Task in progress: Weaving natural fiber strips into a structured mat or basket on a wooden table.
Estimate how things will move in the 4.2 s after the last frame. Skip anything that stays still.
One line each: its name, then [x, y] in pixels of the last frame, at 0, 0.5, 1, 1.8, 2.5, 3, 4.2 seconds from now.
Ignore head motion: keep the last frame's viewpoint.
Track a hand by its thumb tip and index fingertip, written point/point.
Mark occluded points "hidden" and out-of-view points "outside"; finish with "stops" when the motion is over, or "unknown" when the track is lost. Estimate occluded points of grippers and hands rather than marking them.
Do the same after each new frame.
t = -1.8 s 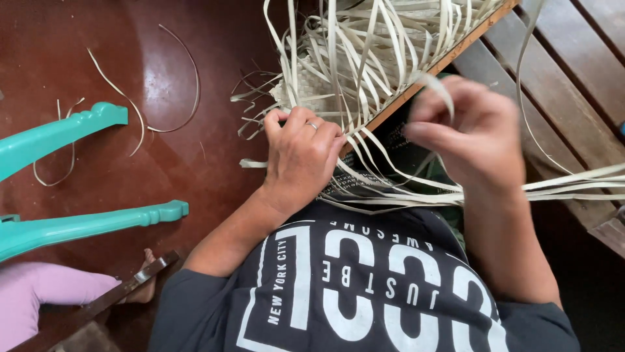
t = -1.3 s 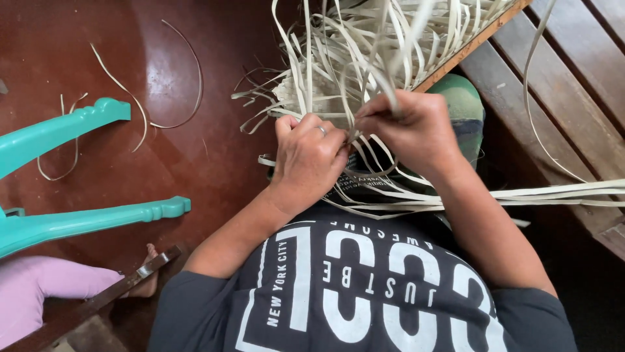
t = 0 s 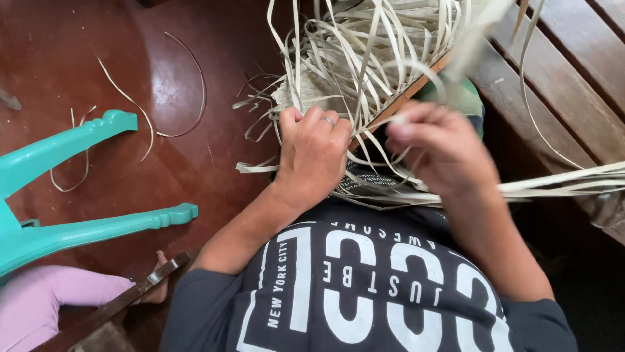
left hand: [343, 133]/[338, 142] [347, 133]/[347, 138] [350, 136]/[350, 137] [353, 134]/[354, 136] [358, 131]/[353, 134] [364, 127]/[358, 127] [364, 121]/[360, 123]
right hand: [397, 131]/[396, 128] [353, 133]/[356, 123] [371, 185]/[370, 178] [367, 143]/[367, 141] [367, 120]/[374, 115] [383, 187]/[393, 173] [386, 114]/[388, 111]

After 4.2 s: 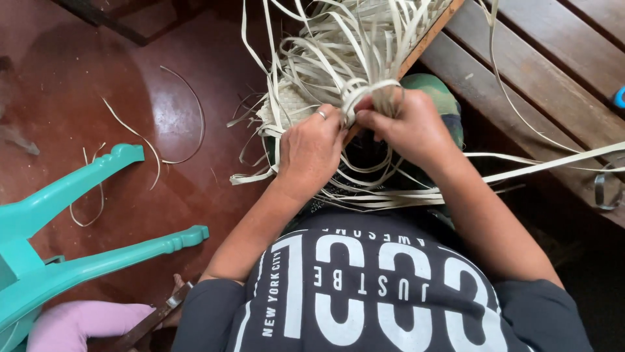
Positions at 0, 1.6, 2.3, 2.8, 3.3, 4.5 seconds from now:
left hand: [342, 126]/[339, 128] [345, 124]/[341, 129] [351, 126]/[340, 129] outside [308, 139]/[310, 136] [296, 174]/[296, 180]

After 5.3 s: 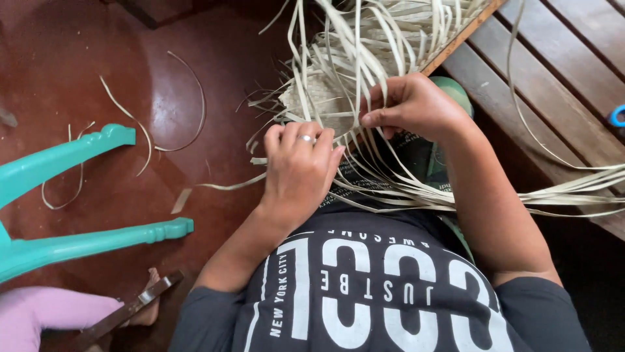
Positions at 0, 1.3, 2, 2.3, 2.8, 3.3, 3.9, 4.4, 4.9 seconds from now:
partly woven fiber mat on wooden slats: [363, 66] [375, 52] [374, 56] [381, 55] [381, 49] [384, 46] [375, 59] [355, 54] [351, 67]
left hand: [334, 145]/[329, 133] [357, 151]/[375, 145] [377, 148]/[380, 131] [338, 180]/[337, 163] [384, 112]/[375, 118] [371, 121]/[364, 126] [138, 55]/[148, 64] [369, 129]/[375, 127] [199, 39]/[204, 39]
right hand: [363, 128]/[365, 113] [370, 99]/[370, 102] [370, 132]/[370, 127] [368, 128]/[368, 121] [376, 119]/[378, 117] [379, 119]/[378, 117] [379, 122]/[381, 121] [375, 129]/[381, 129] [373, 144]/[377, 139]

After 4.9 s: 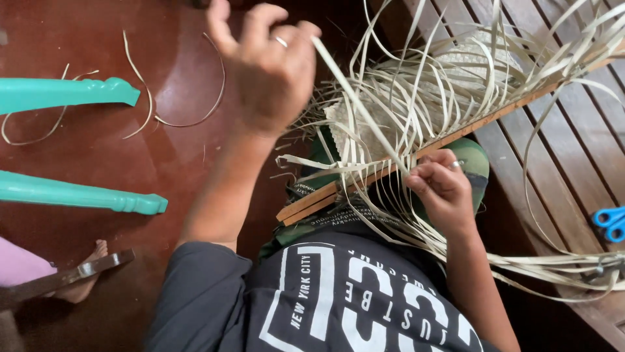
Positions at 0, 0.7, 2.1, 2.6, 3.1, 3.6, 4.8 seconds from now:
partly woven fiber mat on wooden slats: [425, 106] [434, 98] [442, 90] [436, 89] [445, 103] [450, 101] [429, 109]
left hand: [311, 36]/[314, 38] [402, 165]/[405, 173] [409, 142]/[402, 154] [402, 151]/[405, 158] [373, 154]/[396, 167] [388, 140]/[397, 161] [384, 161]/[377, 165]
right hand: [408, 178]/[412, 175] [418, 142]/[419, 142] [430, 140]/[432, 151] [607, 54]/[603, 78] [440, 152]/[431, 149] [416, 138]/[429, 98] unknown

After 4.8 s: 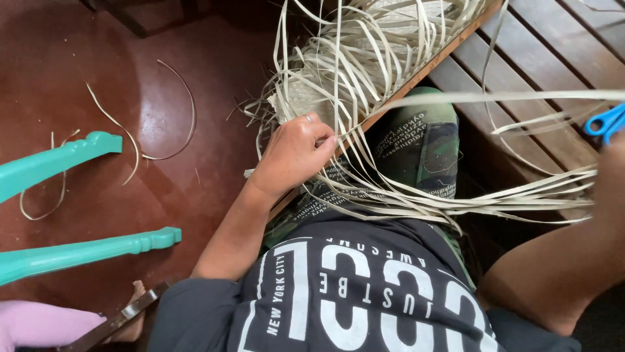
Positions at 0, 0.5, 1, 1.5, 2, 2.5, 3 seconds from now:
left hand: [333, 140]/[330, 145] [338, 149]/[335, 155] [339, 150]/[330, 159] [342, 147]/[331, 152] [343, 144]/[336, 153] [339, 143]/[338, 140] [343, 139]/[339, 146]

